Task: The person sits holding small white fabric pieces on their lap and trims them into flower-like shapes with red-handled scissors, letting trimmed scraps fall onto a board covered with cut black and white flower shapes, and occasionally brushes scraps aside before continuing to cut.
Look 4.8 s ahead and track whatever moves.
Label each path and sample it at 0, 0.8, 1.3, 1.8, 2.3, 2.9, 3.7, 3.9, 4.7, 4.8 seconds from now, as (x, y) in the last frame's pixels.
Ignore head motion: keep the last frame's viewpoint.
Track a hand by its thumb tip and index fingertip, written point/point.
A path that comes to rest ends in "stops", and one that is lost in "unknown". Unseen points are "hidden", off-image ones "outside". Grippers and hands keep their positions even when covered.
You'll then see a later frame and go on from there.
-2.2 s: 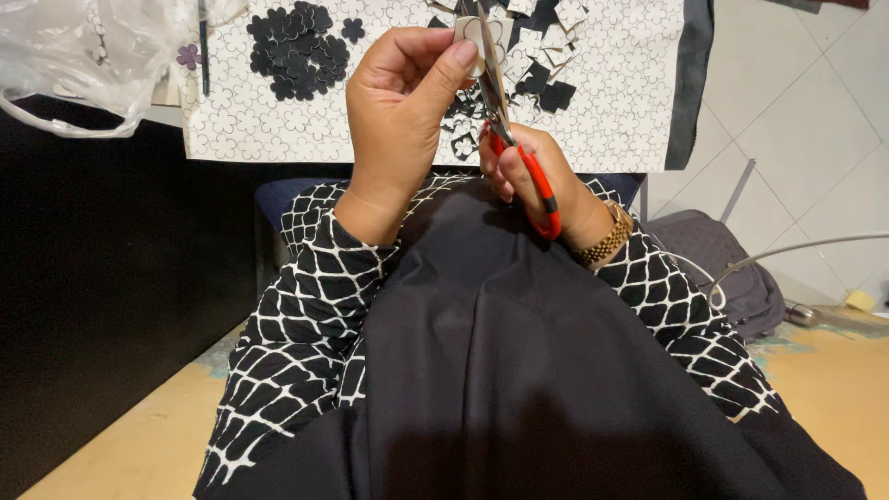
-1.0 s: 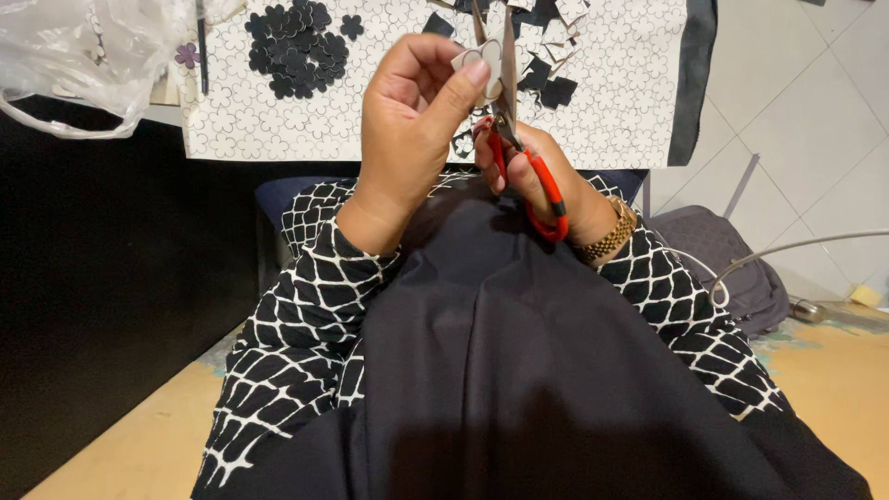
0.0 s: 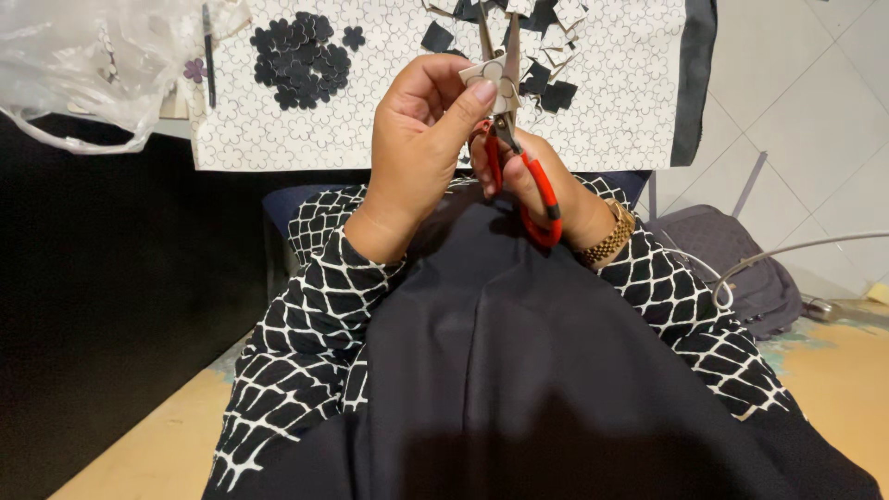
small white fabric piece with flower outline: (489, 85) (487, 87) (482, 85) (473, 81) (463, 76) (455, 60) (461, 67) (457, 63) (444, 66) (446, 68)
left hand: (481, 90)/(478, 80) (480, 88)/(474, 88) (472, 83)/(467, 84) (462, 75)/(462, 76) (449, 66)/(450, 64) (454, 64)/(451, 47) (457, 69)/(452, 53) (452, 65)/(450, 49) (443, 65)/(439, 52) (447, 68)/(441, 55)
right hand: (522, 166)/(480, 168) (517, 164)/(477, 163) (512, 163)/(486, 168) (511, 163)/(485, 169) (504, 159)/(497, 181) (503, 162)/(494, 176) (506, 159)/(498, 180) (505, 159)/(498, 181) (502, 167)/(492, 178) (502, 167)/(488, 176)

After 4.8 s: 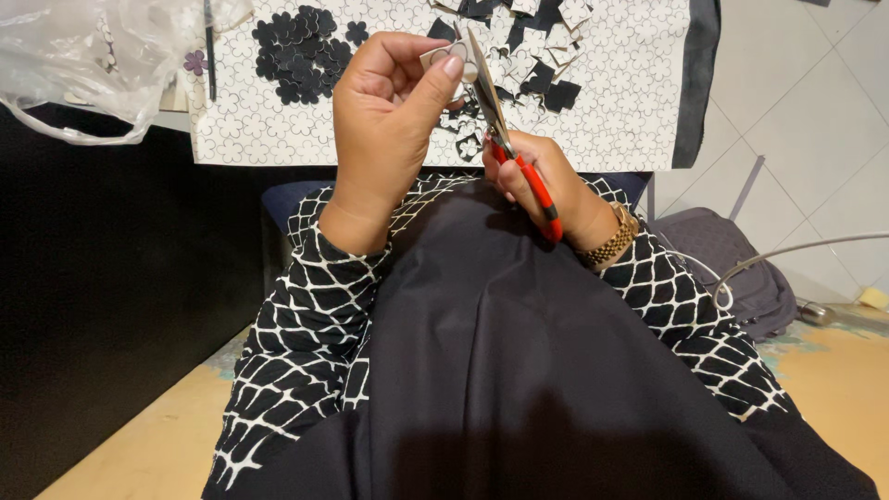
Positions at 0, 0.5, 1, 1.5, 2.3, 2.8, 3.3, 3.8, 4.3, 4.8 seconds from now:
small white fabric piece with flower outline: (450, 64) (454, 69) (454, 71) (464, 65) (458, 55) (451, 52) (460, 64) (469, 77) stops
left hand: (451, 64)/(445, 51) (457, 72)/(451, 55) (460, 74)/(450, 56) (472, 86)/(469, 72) (457, 73)/(462, 78) (446, 67)/(453, 73) (458, 77)/(460, 84) (472, 90)/(470, 93) (466, 84)/(466, 79) (465, 81)/(463, 81)
right hand: (505, 166)/(490, 174) (511, 165)/(481, 161) (509, 166)/(483, 162) (512, 160)/(496, 170) (506, 163)/(499, 178) (500, 166)/(498, 180) (505, 167)/(497, 181) (515, 169)/(485, 170) (518, 171)/(480, 165) (519, 173)/(474, 158)

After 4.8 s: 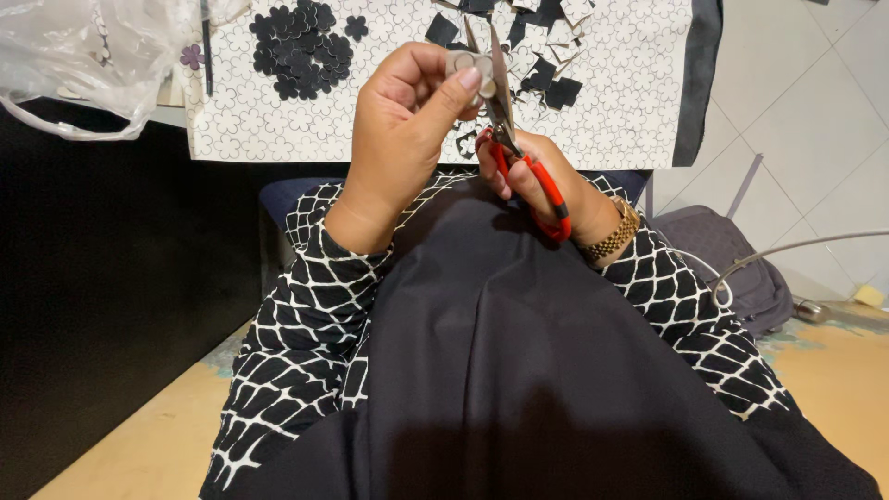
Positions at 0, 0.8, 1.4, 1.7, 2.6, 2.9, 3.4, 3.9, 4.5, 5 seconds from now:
small white fabric piece with flower outline: (469, 75) (475, 90) (476, 87) (469, 85) (450, 69) (443, 61) (439, 47) (447, 52) (446, 51) (449, 57)
left hand: (468, 76)/(466, 76) (477, 89)/(473, 92) (479, 89)/(475, 96) (470, 88)/(466, 94) (450, 69)/(442, 75) (444, 59)/(438, 64) (445, 59)/(437, 35) (454, 66)/(437, 44) (452, 66)/(434, 49) (451, 69)/(435, 54)
right hand: (521, 170)/(476, 155) (521, 166)/(487, 170) (516, 157)/(495, 172) (512, 158)/(495, 171) (499, 157)/(498, 177) (495, 156)/(501, 179) (496, 153)/(501, 176) (504, 156)/(495, 171) (504, 157)/(492, 170) (508, 158)/(498, 178)

